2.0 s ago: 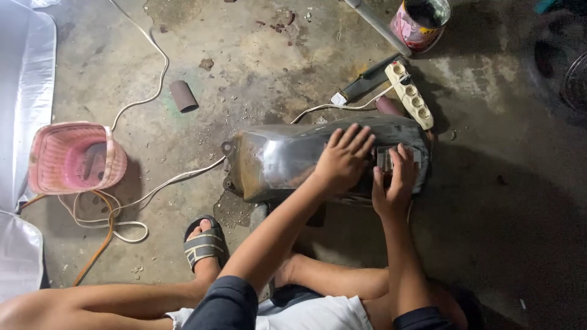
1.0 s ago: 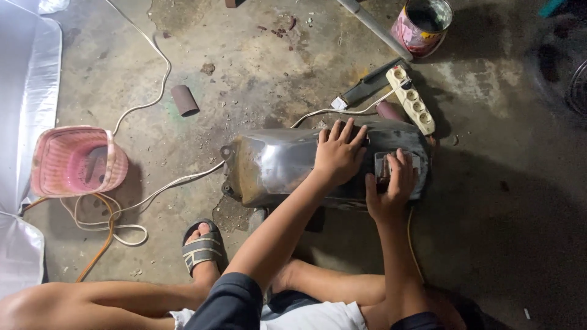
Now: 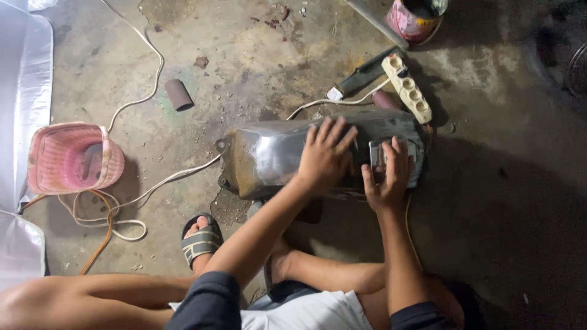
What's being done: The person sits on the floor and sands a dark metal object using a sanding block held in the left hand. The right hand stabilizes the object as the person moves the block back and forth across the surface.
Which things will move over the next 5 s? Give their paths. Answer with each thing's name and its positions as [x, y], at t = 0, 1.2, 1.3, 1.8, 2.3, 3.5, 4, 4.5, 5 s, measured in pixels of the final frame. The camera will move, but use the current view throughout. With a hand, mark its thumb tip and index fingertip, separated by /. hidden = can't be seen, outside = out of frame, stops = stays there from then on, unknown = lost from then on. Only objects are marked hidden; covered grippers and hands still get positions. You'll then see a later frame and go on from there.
small dark sanding pad: hidden [288, 144] [285, 143] [275, 139] [259, 139] [267, 136] [275, 141] [268, 132] [267, 135]
left hand: [348, 154]/[356, 128] [304, 157]/[304, 130] [288, 141]/[287, 116] [288, 149]/[285, 123] [266, 141]/[265, 120] [275, 141]/[277, 120] [286, 149]/[288, 124] [276, 129]/[279, 115] [274, 136]/[277, 118]
right hand: [361, 166]/[381, 143] [362, 161]/[385, 140] [361, 163]/[385, 141] [362, 162]/[384, 141] [364, 162]/[387, 142] [321, 166]/[335, 145] [320, 168]/[336, 146] stops

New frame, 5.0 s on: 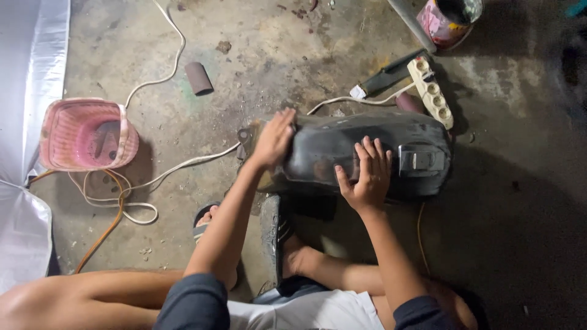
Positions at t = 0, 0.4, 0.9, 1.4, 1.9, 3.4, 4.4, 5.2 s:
left hand: [291, 128]/[295, 110] [287, 124]/[287, 106] [301, 136]/[287, 115] [303, 124]/[277, 115] [322, 141]/[284, 117] [315, 141]/[278, 119] stops

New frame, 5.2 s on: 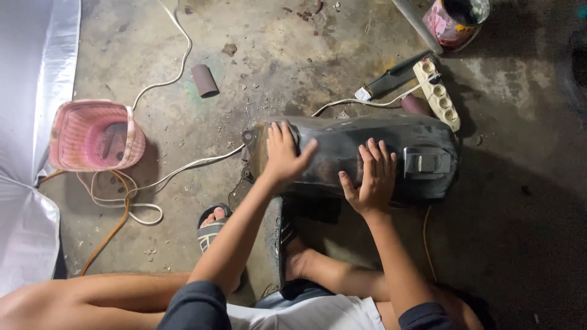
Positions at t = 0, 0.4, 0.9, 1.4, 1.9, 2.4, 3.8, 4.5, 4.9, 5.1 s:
small dark sanding pad: [285, 138] [287, 138] [280, 133] [281, 134] [292, 139] [279, 128] [280, 132] [283, 134] [278, 129] [285, 137]
left hand: [319, 143]/[283, 122] [320, 145]/[284, 123] [311, 135]/[279, 117] [312, 136]/[278, 119] [330, 151]/[289, 123] [306, 131]/[277, 114] [310, 135]/[279, 117] [313, 140]/[282, 120] [312, 131]/[279, 116] [320, 141]/[284, 121]

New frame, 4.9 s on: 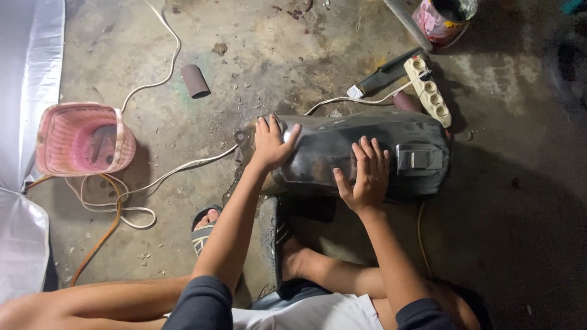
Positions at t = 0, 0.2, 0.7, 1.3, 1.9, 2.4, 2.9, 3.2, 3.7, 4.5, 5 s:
small dark sanding pad: [271, 129] [278, 137] [281, 139] [274, 131] [272, 131] [279, 136] [273, 130] [282, 137] [272, 128] [283, 136] [271, 130]
left hand: [305, 131]/[272, 117] [313, 141]/[277, 122] [317, 146]/[280, 122] [307, 141]/[274, 119] [302, 134]/[271, 116] [317, 149]/[280, 120] [305, 138]/[274, 116] [320, 151]/[282, 120] [305, 131]/[272, 113] [323, 149]/[284, 120] [301, 133]/[269, 115]

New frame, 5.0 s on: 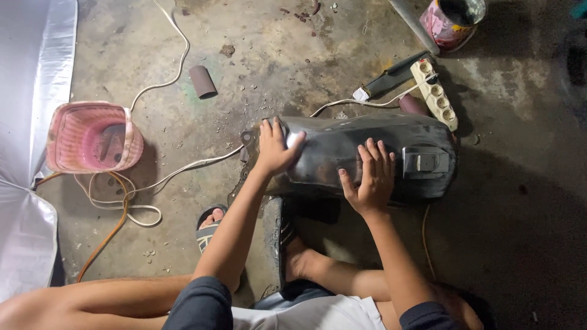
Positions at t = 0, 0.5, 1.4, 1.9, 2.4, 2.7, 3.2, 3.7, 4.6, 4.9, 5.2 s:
small dark sanding pad: [276, 133] [282, 137] [275, 134] [280, 143] [273, 133] [275, 133] [284, 141] [272, 132] [290, 133] stops
left hand: [305, 136]/[274, 118] [315, 142]/[282, 123] [306, 138]/[275, 120] [315, 156]/[281, 126] [304, 143]/[275, 121] [304, 141]/[276, 118] [320, 160]/[286, 124] [302, 144]/[274, 117] [315, 150]/[303, 115] [309, 149]/[302, 117] [313, 155]/[303, 119]

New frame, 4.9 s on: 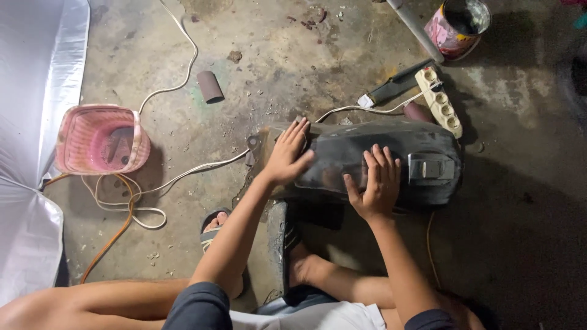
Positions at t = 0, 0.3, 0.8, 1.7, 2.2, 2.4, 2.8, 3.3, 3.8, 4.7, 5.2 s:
small dark sanding pad: [296, 138] [297, 138] [280, 131] [298, 141] [287, 136] [294, 141] [289, 139] [281, 138] [288, 137] [293, 139] [282, 130]
left hand: [315, 154]/[310, 122] [319, 160]/[310, 124] [300, 142]/[287, 119] [327, 169]/[310, 126] [312, 149]/[297, 123] [321, 167]/[306, 128] [311, 155]/[302, 126] [303, 154]/[291, 125] [304, 154]/[298, 127] [318, 162]/[306, 126] [302, 142]/[291, 118]

